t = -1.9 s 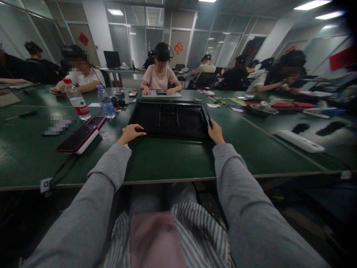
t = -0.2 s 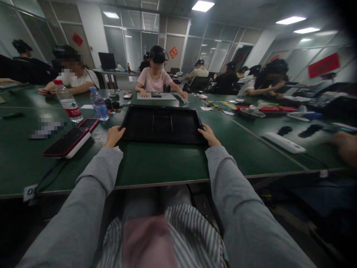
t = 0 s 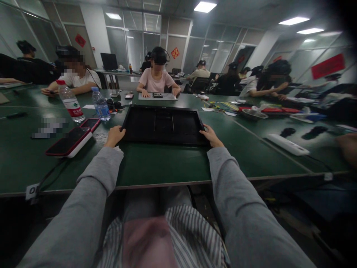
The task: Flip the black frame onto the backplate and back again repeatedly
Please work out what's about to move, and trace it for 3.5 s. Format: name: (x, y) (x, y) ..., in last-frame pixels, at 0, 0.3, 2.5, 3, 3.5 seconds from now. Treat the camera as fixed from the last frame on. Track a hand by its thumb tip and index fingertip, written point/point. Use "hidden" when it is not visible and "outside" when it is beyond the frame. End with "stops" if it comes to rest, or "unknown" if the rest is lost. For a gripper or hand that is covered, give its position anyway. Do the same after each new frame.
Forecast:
black hollow rectangular monitor frame: (163, 124) (163, 124) (193, 97) (166, 108) (161, 110)
black monitor backplate: (163, 125) (163, 125) (237, 126) stops
left hand: (124, 129)/(124, 130) (128, 129)/(124, 130) (115, 129)/(120, 130) (122, 122)/(122, 121) (121, 122)/(122, 121)
right hand: (197, 130)/(199, 122) (198, 130)/(201, 124) (215, 121)/(224, 109) (207, 122)/(212, 114) (198, 127)/(199, 125)

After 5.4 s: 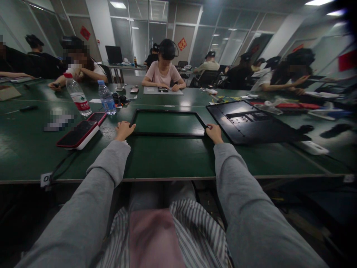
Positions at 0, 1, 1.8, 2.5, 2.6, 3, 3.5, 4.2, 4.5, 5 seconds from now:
black hollow rectangular monitor frame: (168, 123) (169, 121) (169, 121) (171, 117) (171, 116) (172, 111) (171, 111) (170, 112) (169, 113) (168, 116)
black monitor backplate: (249, 122) (249, 122) (249, 122) (249, 122) (249, 122) (248, 120) (198, 114) (170, 117) stops

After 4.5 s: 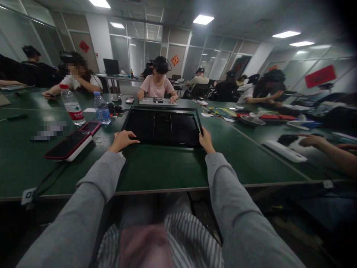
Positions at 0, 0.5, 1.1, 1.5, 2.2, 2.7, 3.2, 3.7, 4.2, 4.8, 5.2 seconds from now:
black hollow rectangular monitor frame: (162, 124) (162, 126) (162, 128) (162, 129) (183, 125) (223, 127) (230, 127) (183, 108) (161, 116) (161, 131) (160, 133)
black monitor backplate: (163, 127) (162, 126) (162, 129) (162, 129) (183, 126) (223, 128) (230, 130) stops
left hand: (139, 141)/(135, 138) (133, 131)/(127, 126) (125, 132)/(122, 131) (125, 131)/(123, 131) (120, 132)/(120, 127) (118, 133)/(119, 128) (118, 134)/(119, 128) (121, 128)/(117, 123) (121, 127)/(118, 125) (124, 135)/(124, 134) (127, 135)/(125, 133)
right hand: (199, 133)/(199, 126) (197, 134)/(198, 129) (198, 138)/(199, 132) (198, 135)/(199, 131) (210, 134)/(211, 129) (234, 144)/(247, 145) (239, 148)/(259, 146) (211, 126)/(218, 115) (197, 129)/(203, 126) (198, 138)/(197, 135) (198, 140)/(197, 136)

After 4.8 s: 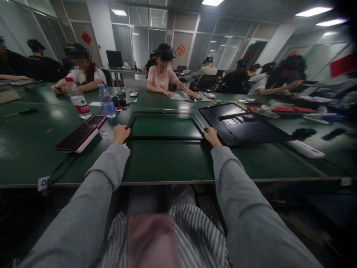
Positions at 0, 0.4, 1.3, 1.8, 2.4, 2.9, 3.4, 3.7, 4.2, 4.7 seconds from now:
black hollow rectangular monitor frame: (166, 124) (165, 126) (167, 123) (181, 115) (175, 105) (170, 116) (172, 117) (169, 120) stops
black monitor backplate: (239, 124) (239, 124) (239, 124) (240, 122) (190, 118) (171, 119) (172, 120) (169, 120) stops
left hand: (129, 128)/(129, 128) (132, 128)/(130, 127) (146, 134)/(141, 133) (143, 129)/(139, 130) (143, 126)/(138, 125) (144, 130)/(140, 128) (144, 132)/(141, 129) (141, 128)/(136, 122) (129, 125)/(128, 125) (128, 125)/(128, 124)
right hand: (204, 132)/(203, 128) (204, 133)/(204, 129) (235, 124)/(248, 114) (238, 133)/(255, 128) (209, 126)/(215, 118) (209, 120)/(210, 120) (206, 126)/(209, 118) (204, 128)/(207, 122) stops

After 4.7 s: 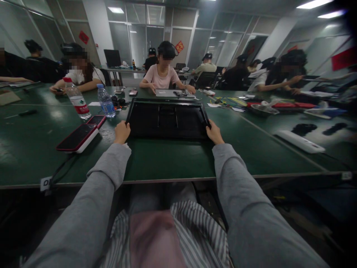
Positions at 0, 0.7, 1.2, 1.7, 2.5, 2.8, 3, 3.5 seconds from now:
black hollow rectangular monitor frame: (168, 118) (168, 121) (188, 117) (227, 118) (238, 117) (242, 116) (237, 99) (179, 100)
black monitor backplate: (168, 121) (168, 122) (188, 117) (227, 119) (241, 120) stops
left hand: (128, 124)/(127, 123) (129, 124)/(128, 124) (117, 126)/(122, 126) (116, 126)/(118, 126) (116, 126)/(118, 126) (117, 126)/(119, 126) (118, 126)/(120, 127) (128, 120)/(123, 115)

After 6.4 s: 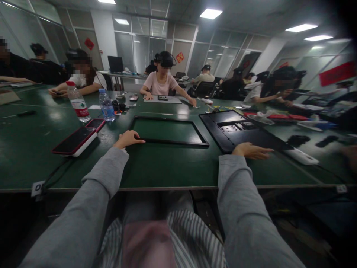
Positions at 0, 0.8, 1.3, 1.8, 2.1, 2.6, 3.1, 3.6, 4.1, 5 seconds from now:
black hollow rectangular monitor frame: (167, 130) (167, 127) (166, 125) (173, 113) (174, 118) (170, 123) (168, 126) stops
black monitor backplate: (239, 130) (239, 130) (231, 128) (191, 125) (171, 123) (169, 127) stops
left hand: (147, 141)/(140, 140) (144, 136)/(137, 137) (143, 134)/(136, 135) (142, 131)/(136, 130) (143, 132)/(137, 131) (144, 137)/(138, 135) (144, 139)/(138, 139) (130, 130)/(128, 127) (129, 131)/(129, 129) (131, 130)/(130, 130)
right hand: (249, 151)/(273, 151) (243, 149)/(265, 147) (238, 147)/(258, 145) unknown

